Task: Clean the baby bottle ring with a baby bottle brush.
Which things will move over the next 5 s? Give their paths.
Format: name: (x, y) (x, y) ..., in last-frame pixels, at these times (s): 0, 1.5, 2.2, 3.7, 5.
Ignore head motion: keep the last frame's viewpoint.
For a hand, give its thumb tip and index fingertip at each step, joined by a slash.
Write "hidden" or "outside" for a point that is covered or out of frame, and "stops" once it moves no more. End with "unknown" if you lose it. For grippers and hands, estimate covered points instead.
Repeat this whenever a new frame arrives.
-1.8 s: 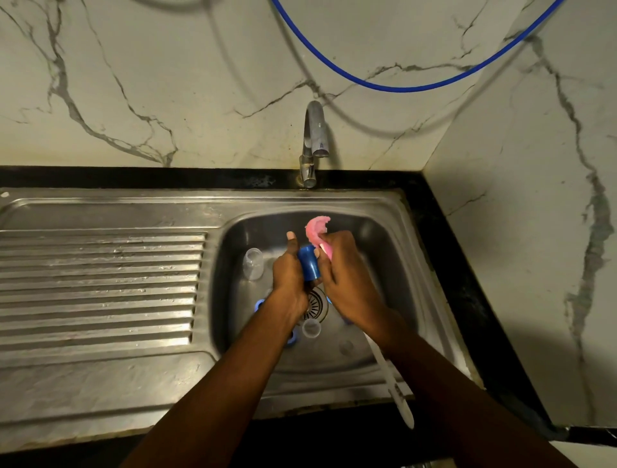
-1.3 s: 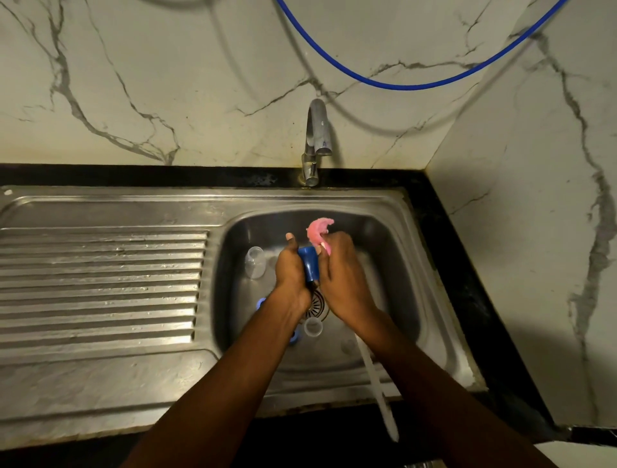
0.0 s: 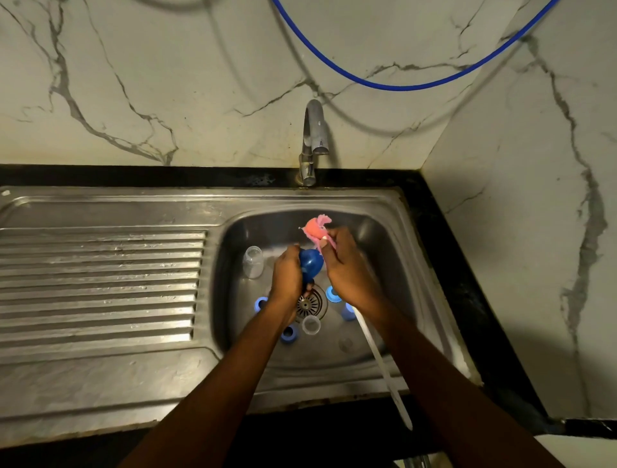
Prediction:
bottle brush with pink sponge head and white handle: (363, 326) (348, 341) (368, 342) (363, 334) (377, 346)
left hand: (298, 249)/(311, 259) (294, 250)/(303, 257) (294, 235)/(315, 255) (299, 232)/(321, 247) (302, 225)/(314, 243)
right hand: (324, 240)/(321, 236) (324, 258)/(322, 249) (332, 253)/(329, 248) (318, 255)/(318, 248) (316, 261)/(308, 266)

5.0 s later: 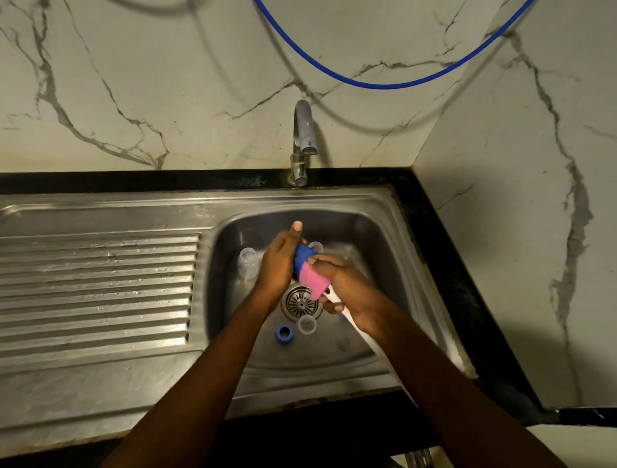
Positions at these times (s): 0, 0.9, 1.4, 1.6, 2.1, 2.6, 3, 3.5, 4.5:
bottle brush with pink sponge head and white handle: (371, 343) (374, 356) (374, 353) (326, 275) (329, 271) (380, 339) (386, 331) (393, 328) (396, 330)
dark blue domed bottle cap: (304, 258) (308, 265) (311, 259) (311, 257) (317, 257) (317, 252) (327, 258) (342, 268) (335, 271)
left hand: (293, 225)/(306, 243) (301, 250)/(315, 260) (309, 240)/(323, 255) (302, 238)/(319, 247) (304, 242)/(322, 252) (324, 245)/(311, 240) (337, 262)/(327, 247) (340, 273)/(344, 257) (318, 271)/(314, 265)
right hand: (309, 260)/(301, 266) (321, 270)/(309, 282) (321, 262)/(310, 275) (313, 276)/(308, 273) (324, 261)/(317, 267) (361, 258)/(348, 259) (370, 255)/(358, 267) (373, 263)/(370, 265) (366, 273)/(363, 264)

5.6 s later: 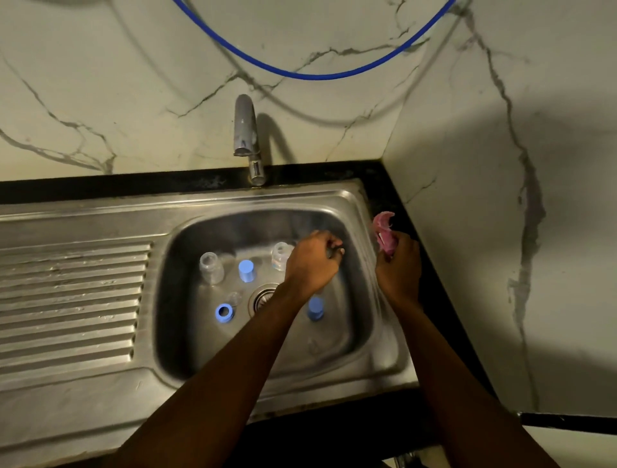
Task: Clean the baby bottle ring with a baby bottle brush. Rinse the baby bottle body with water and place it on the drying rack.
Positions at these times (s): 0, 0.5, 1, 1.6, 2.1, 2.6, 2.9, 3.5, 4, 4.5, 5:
bottle brush with pink sponge head and white handle: (386, 236) (417, 301) (417, 292) (397, 271) stops
clear baby bottle body with colorful print: (281, 256) (281, 256) (281, 256) (281, 256) (281, 254) (270, 247) (260, 240) (243, 233) (253, 235) (266, 252) (265, 247)
small clear bottle nipple: (333, 251) (300, 259) (286, 261) (266, 255) (260, 257) hidden hidden hidden hidden hidden hidden
left hand: (339, 249)/(336, 244) (306, 257)/(306, 250) (291, 259)/(291, 253) (275, 259)/(269, 250) (264, 261)/(261, 246) (276, 262)/(265, 237) (257, 235)/(256, 226) (255, 238)/(241, 218) (259, 237)/(247, 224) (254, 232)/(263, 241) (255, 232)/(263, 252)
right hand: (384, 256)/(393, 241) (377, 259)/(389, 237) (379, 245)/(395, 232) (308, 260)/(310, 254) (277, 260)/(284, 234) (279, 238)/(281, 235) (277, 227)/(276, 238) (262, 161)/(249, 181) (255, 170)/(254, 182) (276, 232)/(272, 243) (282, 227)/(278, 245)

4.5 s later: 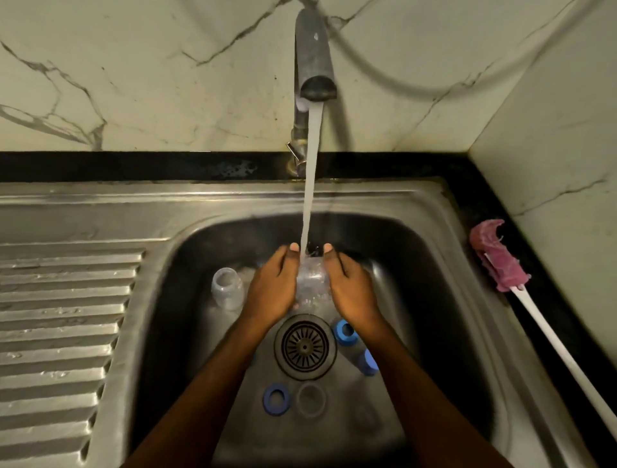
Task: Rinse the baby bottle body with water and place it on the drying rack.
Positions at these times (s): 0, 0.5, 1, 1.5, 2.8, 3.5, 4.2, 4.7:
clear baby bottle body with colorful print: (311, 275) (312, 269) (303, 266) (295, 266) (312, 271) (280, 258) (291, 277) (292, 273)
light blue cylindrical bottle cap: (279, 302) (279, 302) (279, 302) (279, 302) (279, 302) (288, 312) (329, 276) (327, 288)
left hand: (295, 243)/(306, 258) (295, 244)/(305, 275) (289, 240)/(297, 258) (277, 241)/(286, 265) (302, 255)/(298, 267) (261, 234)/(266, 255) (280, 248)/(276, 263) (274, 248)/(277, 260)
right hand: (327, 246)/(316, 261) (338, 239)/(330, 265) (312, 253)/(307, 261) (310, 245)/(308, 260) (325, 244)/(315, 263) (284, 324)/(289, 301) (335, 272)/(339, 254) (324, 280)/(325, 270)

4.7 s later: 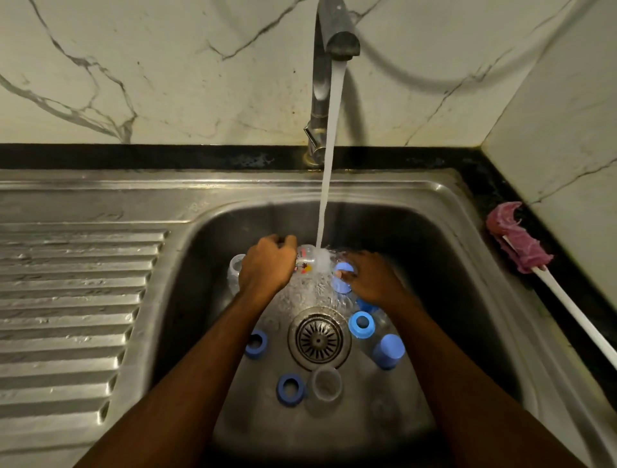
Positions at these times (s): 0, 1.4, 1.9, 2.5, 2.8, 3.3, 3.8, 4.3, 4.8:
clear baby bottle body with colorful print: (308, 260) (339, 266) (311, 259) (327, 269) (313, 259) (317, 259) (317, 258) (322, 257) (321, 263)
left hand: (290, 235)/(292, 248) (338, 242)/(336, 250) (299, 229)/(305, 251) (310, 238)/(307, 254) (295, 238)/(313, 263) (296, 234)/(298, 255) (306, 236)/(321, 263) (308, 230)/(305, 256) (300, 235)/(303, 255)
right hand: (339, 271)/(339, 263) (360, 250)/(348, 266) (318, 246)/(316, 252) (329, 247)/(326, 267) (332, 232)/(331, 249) (336, 238)/(328, 255) (339, 231)/(333, 242) (327, 237)/(323, 255) (333, 246)/(324, 264)

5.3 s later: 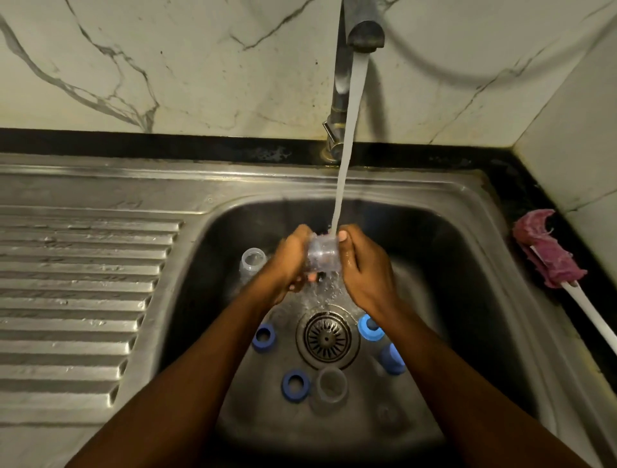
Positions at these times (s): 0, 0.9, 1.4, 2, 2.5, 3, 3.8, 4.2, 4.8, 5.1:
clear baby bottle body with colorful print: (324, 253) (336, 262) (325, 257) (323, 255) (337, 263) (336, 257) (325, 261) (334, 259) (336, 252) (329, 259)
left hand: (309, 229)/(324, 256) (324, 236)/(335, 259) (307, 229)/(316, 253) (300, 228)/(309, 248) (330, 242)/(342, 268) (320, 229)/(321, 248) (325, 236)/(339, 271) (318, 234)/(330, 261) (335, 227)/(348, 250) (313, 231)/(315, 257)
right hand: (339, 235)/(333, 246) (352, 234)/(351, 260) (337, 238)/(333, 257) (344, 237)/(336, 254) (361, 230)/(363, 243) (342, 233)/(337, 253) (342, 242)/(338, 242) (357, 233)/(355, 257) (365, 228)/(359, 244) (338, 238)/(336, 261)

